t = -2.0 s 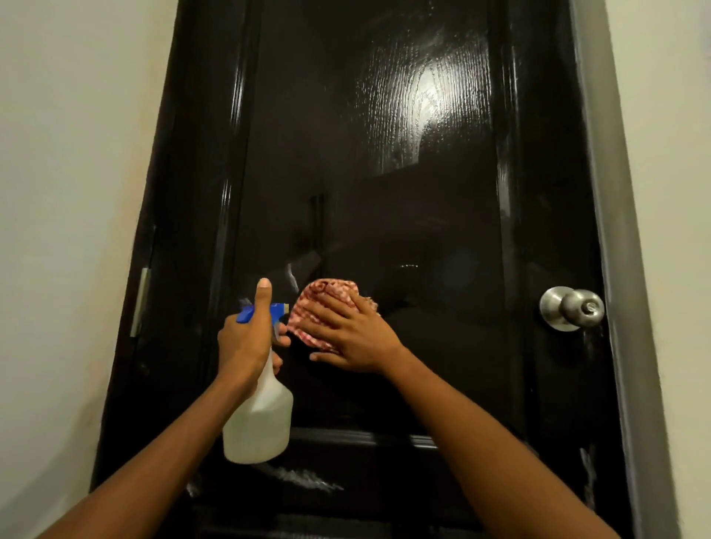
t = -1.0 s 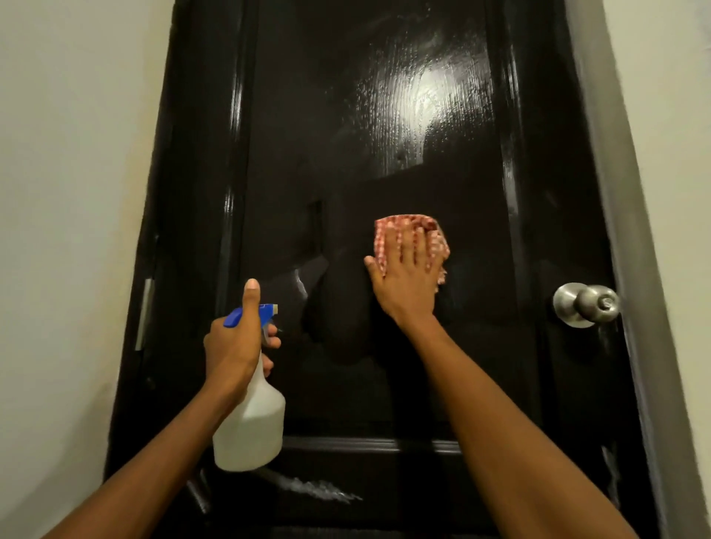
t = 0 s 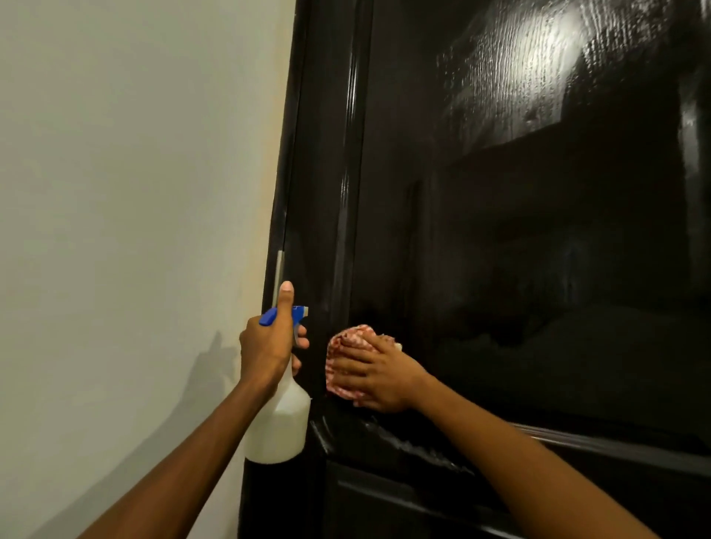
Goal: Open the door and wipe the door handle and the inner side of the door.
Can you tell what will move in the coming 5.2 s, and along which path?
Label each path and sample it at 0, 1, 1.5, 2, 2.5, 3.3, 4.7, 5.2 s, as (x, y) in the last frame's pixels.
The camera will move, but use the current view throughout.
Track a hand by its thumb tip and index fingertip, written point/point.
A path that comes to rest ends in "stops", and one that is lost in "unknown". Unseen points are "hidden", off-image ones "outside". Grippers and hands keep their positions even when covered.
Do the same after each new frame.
white spray bottle with blue nozzle: (279, 403) (234, 390) (262, 351) (260, 352) (234, 384) (215, 416) (228, 498) (261, 513)
red and white checkered cloth: (355, 359) (355, 254) (391, 267) (385, 262) (352, 233) (311, 246) (343, 362) (418, 424)
left hand: (287, 285)/(302, 321) (243, 275)/(261, 310) (257, 250)/(280, 286) (256, 251)/(280, 285) (236, 278)/(258, 310) (222, 307)/(243, 337) (240, 384)/(260, 416) (272, 396)/(291, 436)
right hand: (361, 397)/(346, 374) (340, 283)/(338, 256) (364, 291)/(380, 254) (356, 281)/(369, 245) (321, 251)/(338, 222) (284, 267)/(292, 235) (321, 390)/(327, 351) (397, 449)/(403, 406)

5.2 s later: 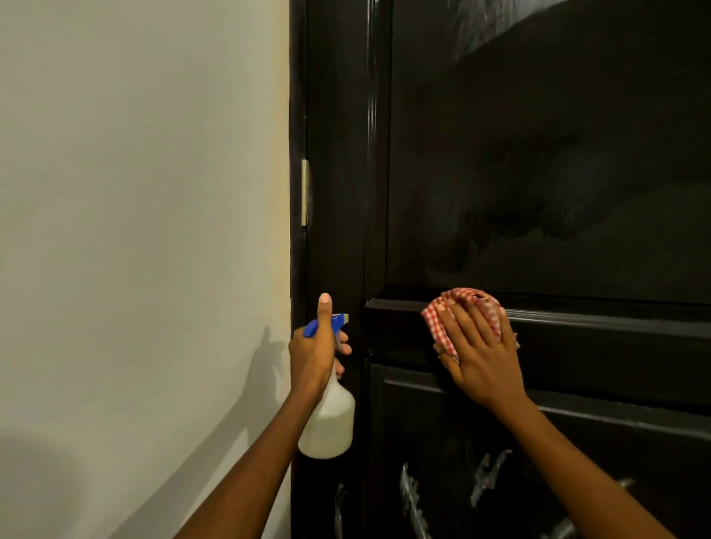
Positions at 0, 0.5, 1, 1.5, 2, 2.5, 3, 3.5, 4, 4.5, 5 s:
white spray bottle with blue nozzle: (329, 402) (340, 391) (333, 396) (375, 399) (375, 368) (423, 362) (514, 335) (600, 297) (666, 285) outside (692, 338)
red and white checkered cloth: (465, 321) (454, 323) (397, 311) (556, 329) (493, 251) (511, 269) outside outside outside outside outside
left hand: (326, 300)/(345, 338) (339, 288)/(355, 330) (332, 292)/(349, 329) (381, 292)/(394, 333) (383, 263)/(395, 304) (430, 252)/(446, 298) (538, 212)/(548, 271) (634, 160)/(638, 225) (710, 142)/outside outside outside
right hand: (445, 345)/(450, 307) (424, 346)/(437, 307) (380, 340)/(374, 304) (509, 328)/(549, 305) (469, 279)/(472, 238) (493, 301)/(484, 264) (659, 242)/outside outside outside outside outside

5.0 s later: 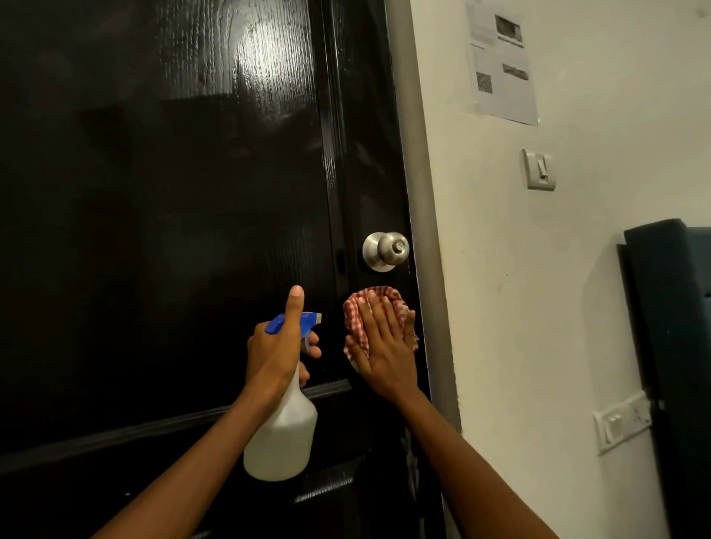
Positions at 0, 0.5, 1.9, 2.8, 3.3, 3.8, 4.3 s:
white spray bottle with blue nozzle: (283, 417) (281, 487) outside outside outside outside outside
red and white checkered cloth: (378, 319) (380, 355) (322, 444) (303, 418) (364, 405) (362, 418) (288, 412)
left hand: (295, 291)/(316, 332) (289, 354)/(311, 398) (121, 492)/(174, 531) (52, 531)/outside (115, 477)/(164, 519) (168, 408)/(210, 466) (69, 440)/(130, 486)
right hand: (353, 336)/(367, 299) (357, 372)/(371, 335) (288, 450)/(325, 413) (263, 431)/(292, 394) (341, 414)/(362, 376) (335, 420)/(373, 392) (248, 418)/(281, 380)

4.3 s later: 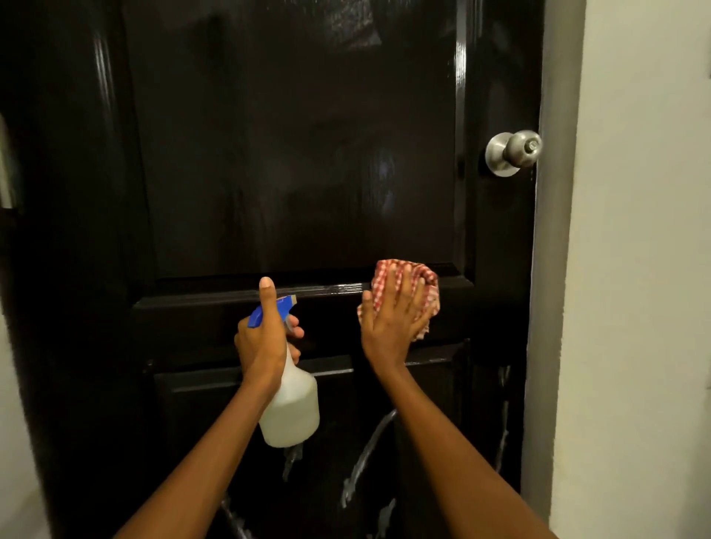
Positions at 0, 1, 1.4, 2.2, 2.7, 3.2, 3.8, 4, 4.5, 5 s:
white spray bottle with blue nozzle: (290, 389) (326, 400) (328, 397) (292, 414) (178, 452) (171, 467) (92, 518) outside outside outside
red and white checkered cloth: (402, 295) (453, 295) (470, 300) (459, 300) (267, 314) (314, 305) (188, 337) (102, 372) (59, 290) (122, 523)
left hand: (265, 280)/(296, 323) (317, 290)/(341, 332) (320, 288)/(343, 330) (274, 307)/(302, 339) (142, 334)/(187, 350) (142, 351)/(186, 372) (48, 399)/(107, 419) outside/(31, 458) outside outside
right hand: (369, 295)/(396, 269) (424, 297)/(450, 270) (448, 308)/(462, 278) (437, 296)/(470, 277) (235, 336)/(246, 293) (288, 328)/(297, 290) (163, 368)/(159, 326) (91, 411)/(63, 372) (43, 332)/(24, 286) outside

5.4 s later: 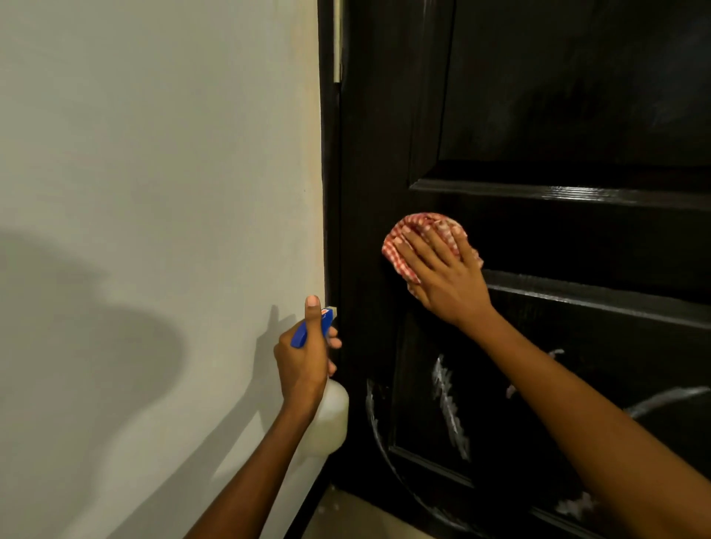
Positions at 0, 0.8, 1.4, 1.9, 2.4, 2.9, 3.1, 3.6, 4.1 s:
white spray bottle with blue nozzle: (324, 399) (388, 371) (371, 382) (408, 382) (428, 388) (489, 392) (492, 393) (605, 423) (669, 446)
red and white checkered cloth: (428, 247) (539, 317) (433, 280) (604, 325) (558, 310) outside (601, 321) outside outside
left hand: (310, 304)/(336, 328) (378, 271)/(399, 312) (367, 278)/(390, 313) (405, 282)/(426, 307) (431, 283)/(451, 318) (497, 281)/(517, 314) (499, 284)/(521, 315) (620, 303)/(641, 353) (701, 323)/outside
right hand: (414, 275)/(406, 236) (497, 335)/(520, 295) (414, 304)/(409, 266) (554, 317)/(617, 299) (528, 327)/(541, 286) (678, 324)/outside (561, 341)/(577, 299) outside outside

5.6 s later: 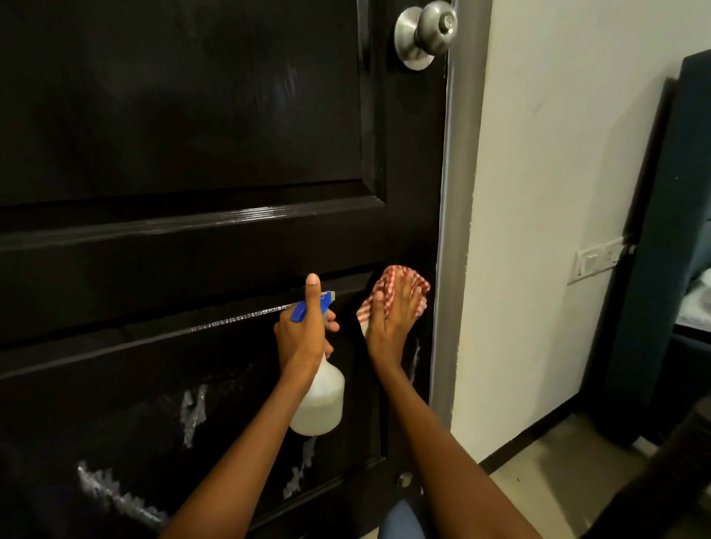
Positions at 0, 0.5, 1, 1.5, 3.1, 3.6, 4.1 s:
white spray bottle with blue nozzle: (318, 381) (321, 389) (324, 390) (329, 394) (241, 483) (220, 511) (216, 521)
red and white checkered cloth: (394, 298) (391, 308) (415, 337) (412, 296) (341, 308) (350, 331) (358, 352)
left hand: (313, 278)/(332, 317) (317, 280)/(337, 320) (322, 283)/(340, 325) (324, 297)/(344, 328) (217, 383)/(252, 390) (200, 409)/(232, 416) (199, 417)/(232, 427)
right hand: (379, 294)/(409, 276) (370, 316)/(392, 286) (406, 328)/(432, 314) (397, 292)/(429, 278) (308, 304)/(345, 286) unknown

